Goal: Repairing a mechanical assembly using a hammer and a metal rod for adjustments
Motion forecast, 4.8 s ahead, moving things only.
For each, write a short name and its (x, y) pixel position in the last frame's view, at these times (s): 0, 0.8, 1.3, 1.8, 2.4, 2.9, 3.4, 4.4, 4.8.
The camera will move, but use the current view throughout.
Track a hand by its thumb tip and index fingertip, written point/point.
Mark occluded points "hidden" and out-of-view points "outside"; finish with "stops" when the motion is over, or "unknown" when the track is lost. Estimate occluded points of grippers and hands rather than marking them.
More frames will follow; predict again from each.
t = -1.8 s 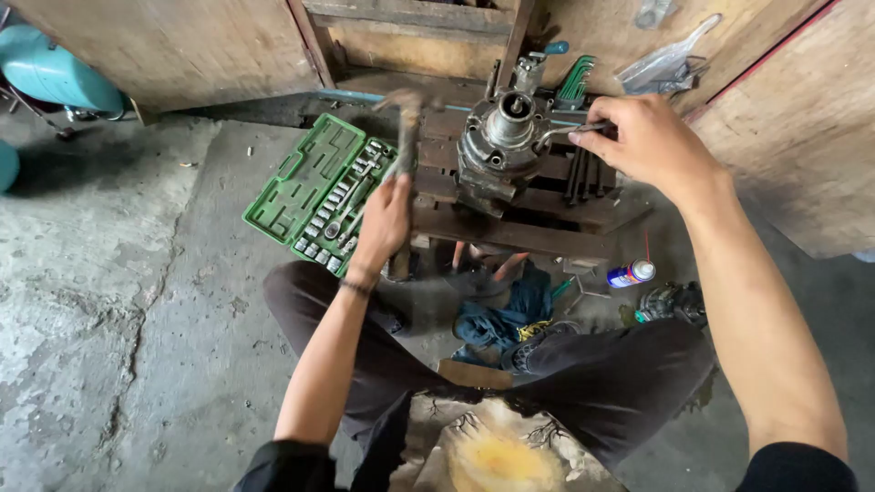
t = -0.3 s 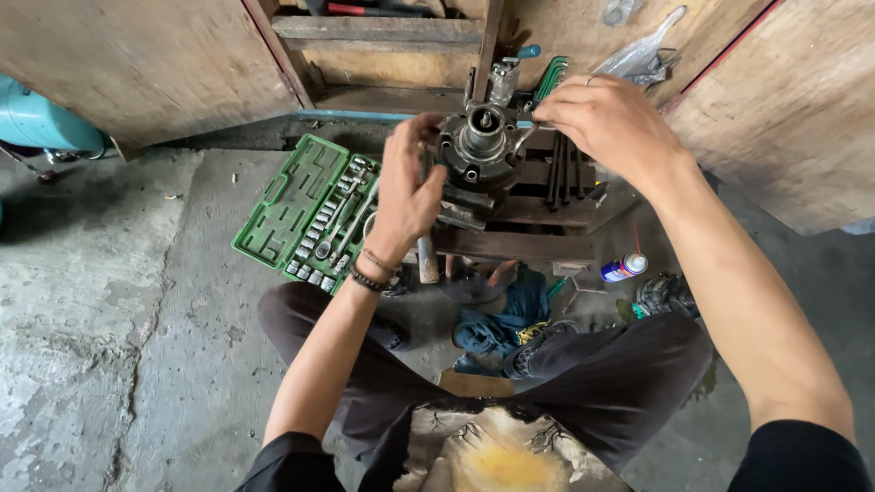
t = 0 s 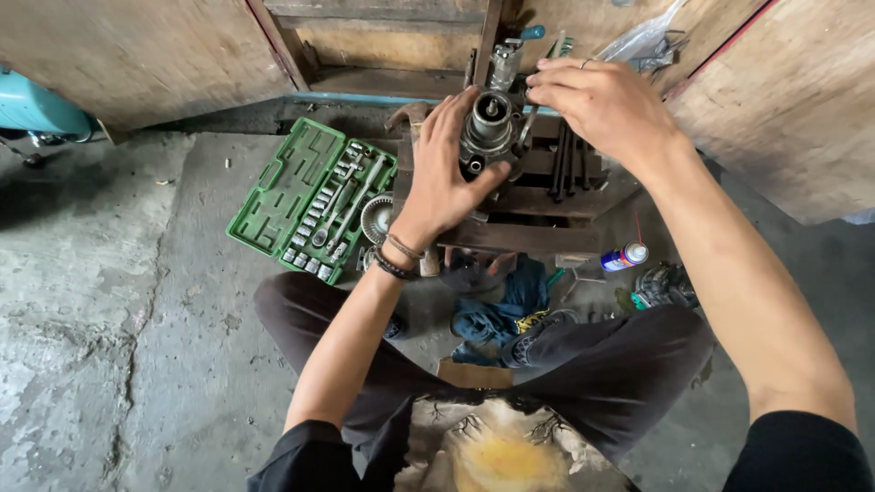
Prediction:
L-shaped metal hex key: (537, 98) (571, 164) (555, 178) (549, 197) (536, 196) (554, 192) (533, 208) (499, 203) (534, 209)
left hand: (505, 171)/(476, 91) (516, 177)/(481, 108) (516, 174)/(480, 108) (516, 175)/(480, 106) (512, 175)/(478, 104) (518, 175)/(482, 102) (513, 154)/(530, 147) (518, 150)/(545, 149) (522, 153)/(543, 148)
right hand: (552, 96)/(534, 90) (565, 158)/(556, 161) (544, 166)/(539, 162) (535, 176)/(530, 187) (532, 167)/(543, 203) (538, 173)/(545, 201) (528, 179)/(538, 191) (500, 235)/(484, 201) (527, 235)/(511, 222)

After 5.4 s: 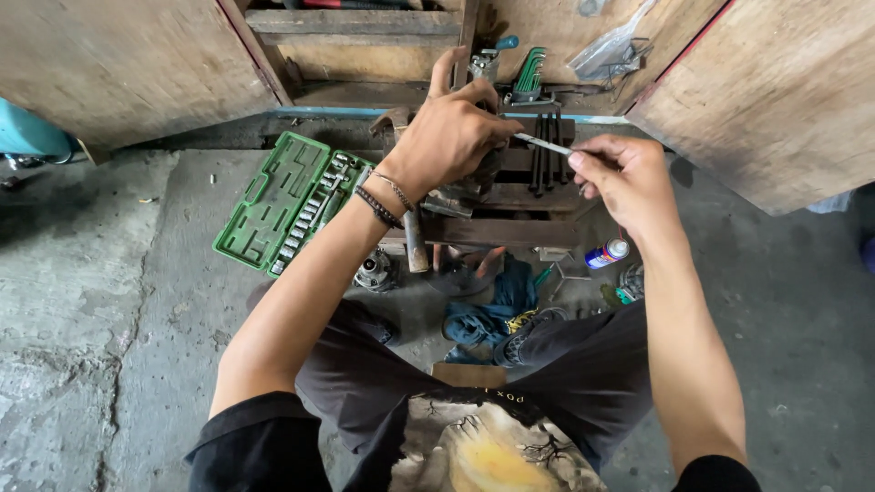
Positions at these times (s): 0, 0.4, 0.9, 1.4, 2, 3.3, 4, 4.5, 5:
L-shaped metal hex key: (562, 150) (559, 134) (544, 101) (512, 94) (485, 80) (544, 126) (518, 177) (519, 179) (530, 172)
left hand: (499, 136)/(516, 126) (502, 135)/(512, 124) (487, 134)/(509, 105) (487, 138)/(497, 118) (489, 142)/(492, 121) (494, 129)/(498, 116) stops
right hand: (575, 162)/(572, 157) (578, 142)/(578, 128) (557, 99)/(551, 84) (525, 77)/(510, 61) (472, 66)/(463, 47) (561, 129)/(563, 122) (513, 187)/(510, 185) (516, 195)/(514, 209) (531, 189)/(528, 200)

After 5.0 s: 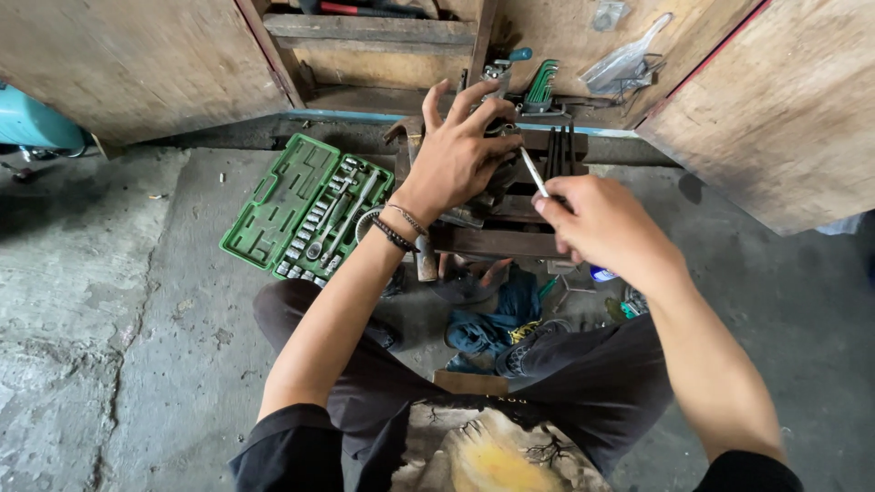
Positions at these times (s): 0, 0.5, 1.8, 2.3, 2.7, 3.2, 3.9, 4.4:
L-shaped metal hex key: (544, 193) (567, 151) (538, 193) (538, 196) (530, 196) (524, 202) (524, 210) (569, 154)
right hand: (545, 209)/(541, 219) (574, 160)/(573, 140) (539, 208)/(529, 216) (535, 205)/(530, 219) (529, 208)/(535, 230) (518, 209)/(522, 240) (508, 215)/(514, 224) (570, 166)/(569, 154)

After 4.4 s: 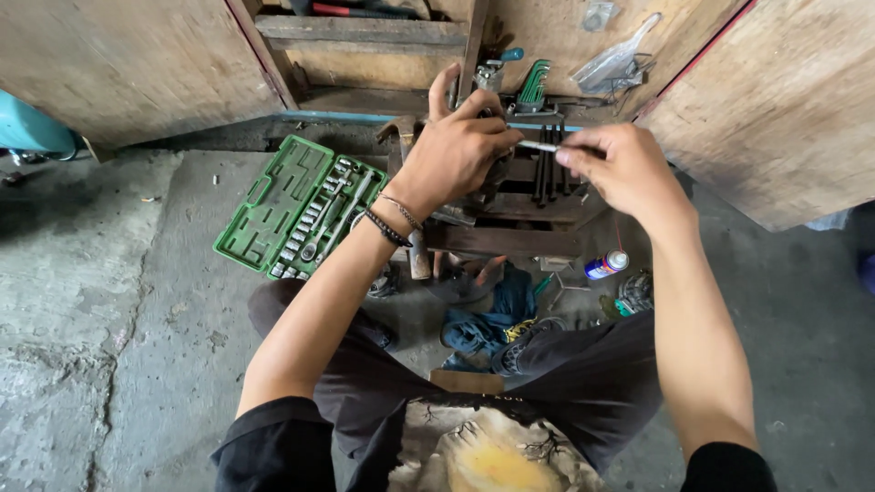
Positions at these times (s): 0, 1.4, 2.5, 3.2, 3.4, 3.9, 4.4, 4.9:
L-shaped metal hex key: (561, 149) (536, 200) (539, 201) (550, 122) (543, 114) (508, 98) (517, 95) (548, 176)
left hand: (503, 145)/(517, 133) (504, 148)/(518, 139) (491, 146)/(514, 141) (489, 137)/(501, 131) (489, 138)/(510, 119) (493, 142)/(511, 130) (504, 136)/(523, 111) (500, 142)/(520, 128)
right hand: (562, 161)/(560, 149) (529, 200)/(530, 220) (529, 204)/(526, 204) (555, 126)/(555, 110) (550, 119)/(546, 104) (515, 82)/(500, 73) (537, 63)/(518, 56) (553, 186)/(556, 194)

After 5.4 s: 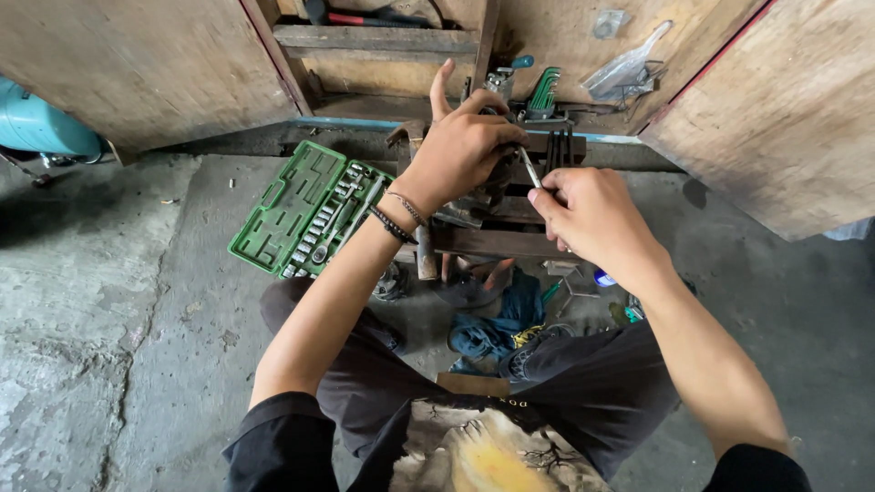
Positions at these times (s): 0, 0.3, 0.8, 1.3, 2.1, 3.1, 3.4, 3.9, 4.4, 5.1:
L-shaped metal hex key: (541, 191) (535, 199) (524, 202) (508, 205) (549, 114) (562, 126) (561, 181) (543, 195) (533, 207) (506, 209)
left hand: (501, 151)/(522, 135) (502, 146)/(521, 137) (498, 149)/(525, 139) (499, 149)/(526, 141) (502, 138)/(539, 111) (507, 138)/(527, 121) (523, 148)/(535, 136) (509, 149)/(524, 143) (503, 152)/(533, 146) (508, 158)/(527, 146)
right hand: (539, 201)/(540, 212) (528, 205)/(531, 221) (513, 203)/(512, 207) (498, 205)/(499, 211) (562, 105)/(552, 89) (569, 126)/(569, 117) (566, 196)/(562, 198) (540, 208)/(536, 214) (524, 215)/(525, 229) (496, 206)/(493, 212)

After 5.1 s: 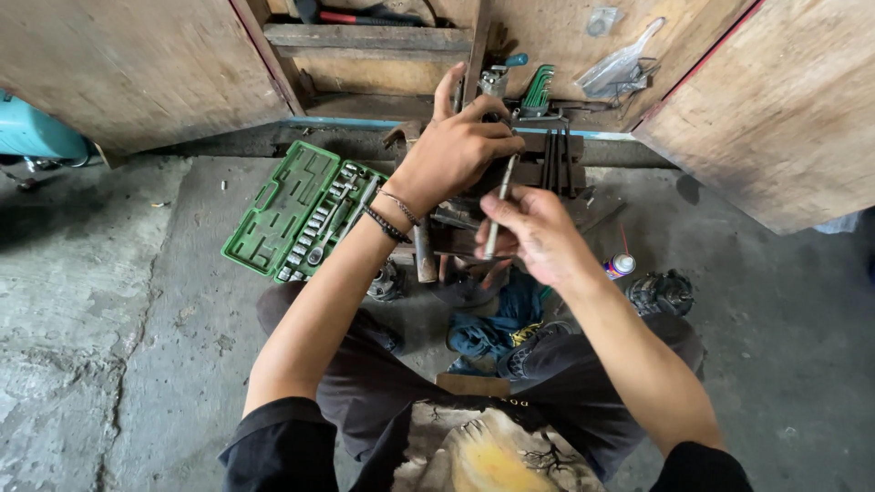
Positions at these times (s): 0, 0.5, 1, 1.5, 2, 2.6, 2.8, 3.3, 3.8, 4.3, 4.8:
L-shaped metal hex key: (499, 206) (554, 134) (535, 104) (512, 106) (497, 93) (501, 97) (519, 102) (550, 183) (532, 200) (523, 202) (561, 145)
left hand: (500, 155)/(519, 142) (503, 145)/(514, 130) (495, 146)/(520, 119) (497, 143)/(519, 126) (497, 144)/(513, 127) (501, 134)/(517, 120) (512, 141)/(524, 125) (503, 141)/(522, 129) (500, 148)/(517, 136) (495, 145)/(517, 137) (491, 140)/(511, 137)
right hand: (489, 204)/(487, 210) (566, 138)/(569, 118) (552, 99)/(538, 86) (525, 91)/(509, 77) (504, 93)/(491, 75) (513, 87)/(490, 64) (530, 79)/(512, 68) (551, 198)/(548, 207) (526, 214)/(526, 221) (516, 220)/(510, 211) (578, 154)/(579, 140)

